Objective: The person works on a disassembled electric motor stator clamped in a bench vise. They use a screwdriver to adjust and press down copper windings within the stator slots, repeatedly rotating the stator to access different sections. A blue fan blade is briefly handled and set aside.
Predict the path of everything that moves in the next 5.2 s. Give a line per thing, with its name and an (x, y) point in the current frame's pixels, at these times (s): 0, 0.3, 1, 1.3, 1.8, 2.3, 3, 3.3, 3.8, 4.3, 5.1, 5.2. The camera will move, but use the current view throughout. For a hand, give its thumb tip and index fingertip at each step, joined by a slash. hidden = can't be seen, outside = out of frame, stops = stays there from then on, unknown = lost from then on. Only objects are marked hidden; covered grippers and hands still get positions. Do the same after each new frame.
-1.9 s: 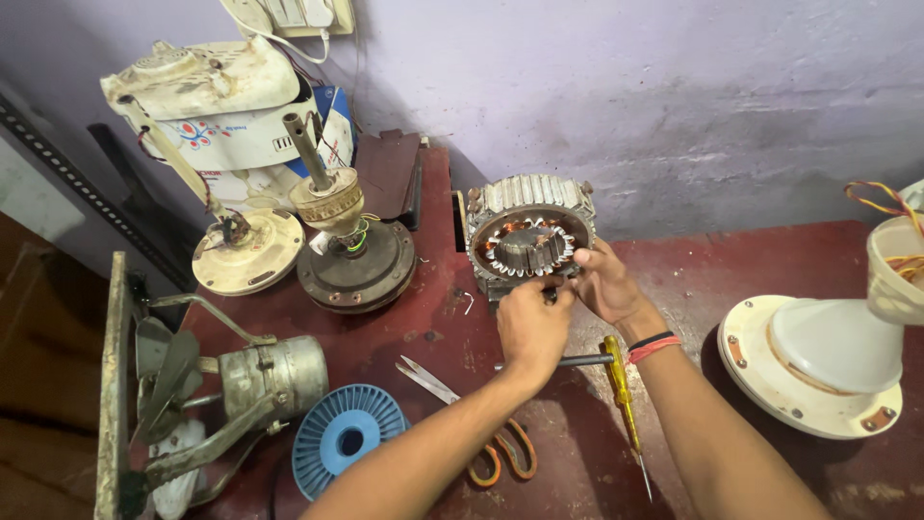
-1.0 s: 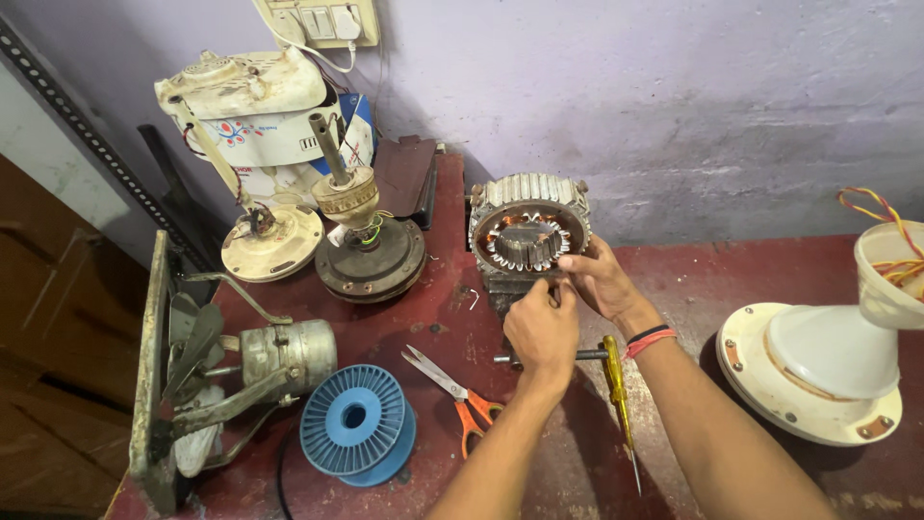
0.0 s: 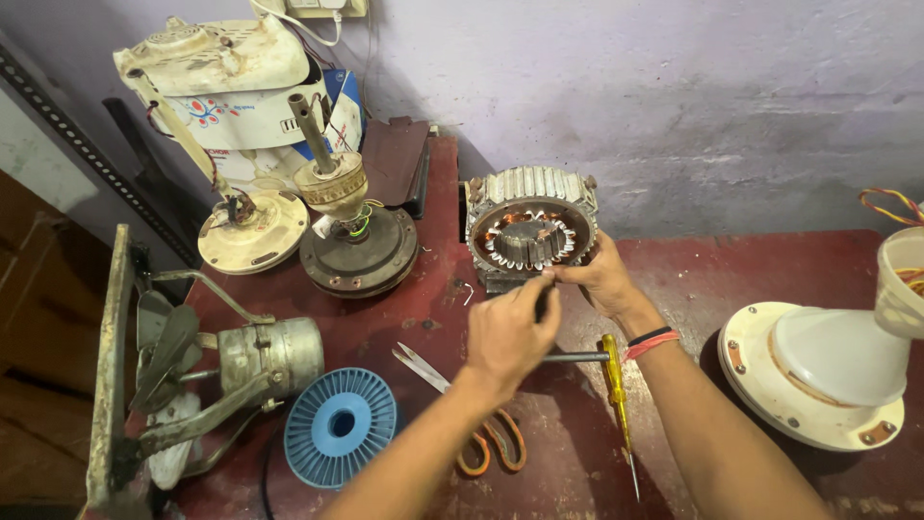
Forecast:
left hand: (557, 295)/(550, 284) (526, 291)/(531, 269) (521, 287)/(524, 270) (522, 289)/(523, 269) (534, 309)/(553, 272) (532, 312)/(559, 273) (532, 318)/(555, 278) (512, 305)/(527, 256) (502, 295)/(520, 248) (512, 296)/(524, 248) (523, 275)/(524, 245) (527, 276)/(523, 244)
right hand: (549, 272)/(550, 228) (548, 277)/(547, 229) (542, 278)/(550, 230) (555, 290)/(574, 254) (561, 286)/(576, 267) (563, 309)/(583, 284) (571, 358)/(566, 337) (554, 296)/(551, 279) (540, 260)/(541, 249) (546, 296)/(553, 279) (531, 284)/(541, 259) (541, 296)/(555, 273)

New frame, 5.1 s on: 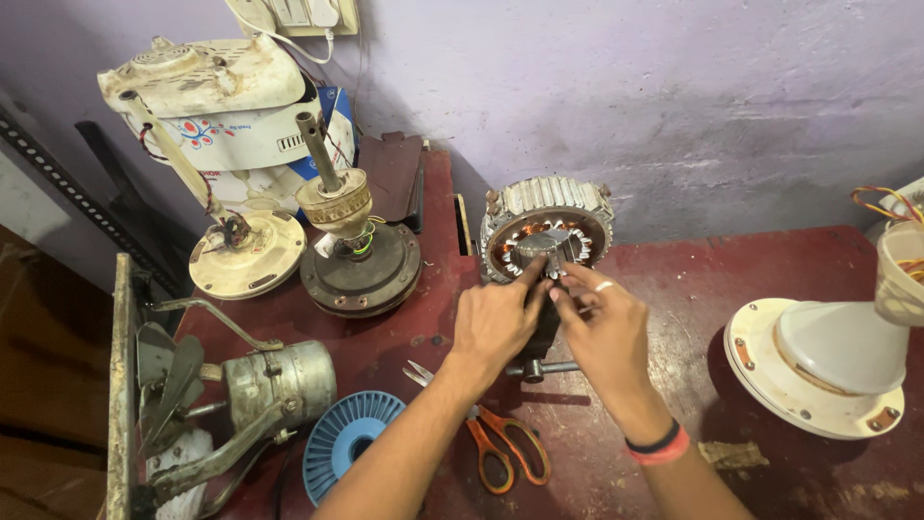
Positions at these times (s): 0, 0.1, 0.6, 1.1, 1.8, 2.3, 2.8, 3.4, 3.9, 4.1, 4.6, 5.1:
left hand: (547, 284)/(543, 254) (551, 284)/(542, 253) (549, 299)/(537, 245) (553, 290)/(547, 276) (556, 283)/(555, 289) (558, 273)/(554, 283) (554, 260)/(548, 277) (564, 279)/(557, 286) (568, 281)/(568, 281) (571, 289)/(569, 287) (578, 308)/(574, 309) (559, 288)/(557, 286)
right hand: (558, 293)/(565, 266) (569, 304)/(580, 279) (573, 291)/(579, 282) (572, 283)/(577, 276) (561, 298)/(577, 288) (592, 279)/(639, 234) (564, 285)/(558, 235) (568, 273)/(565, 238) (574, 273)/(565, 241) (573, 275)/(565, 241) (557, 275)/(558, 242) (566, 278)/(563, 235)

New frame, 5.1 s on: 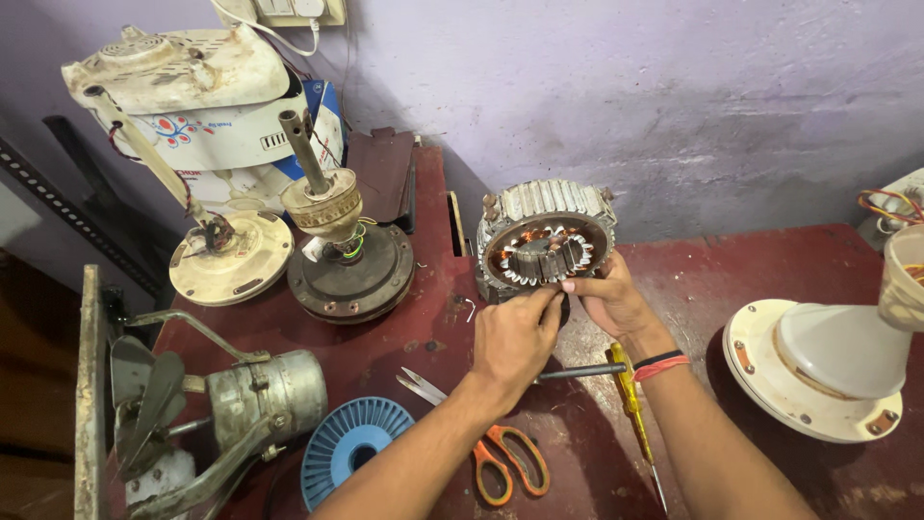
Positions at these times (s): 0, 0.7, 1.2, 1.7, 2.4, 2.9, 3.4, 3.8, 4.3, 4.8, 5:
left hand: (559, 298)/(558, 294) (554, 300)/(545, 295) (548, 295)/(537, 296) (572, 310)/(560, 290) (561, 323)/(560, 286) (560, 329)/(563, 286) (566, 325)/(565, 290) (594, 334)/(569, 308) (580, 311)/(577, 313) (594, 338)/(587, 343) (592, 357)/(594, 354)

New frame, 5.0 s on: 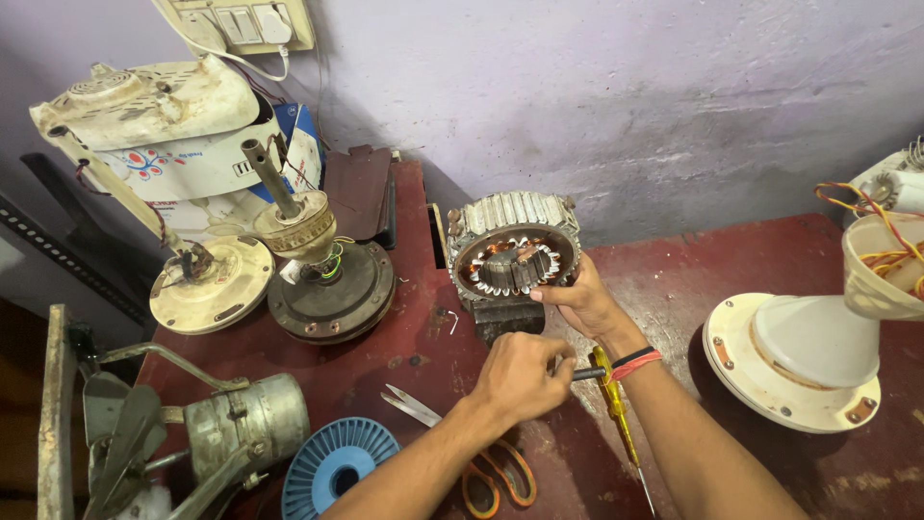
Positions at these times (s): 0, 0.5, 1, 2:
left hand: (568, 363)/(571, 360) (567, 442)/(576, 441) (550, 323)/(532, 339) (516, 295)/(494, 311)

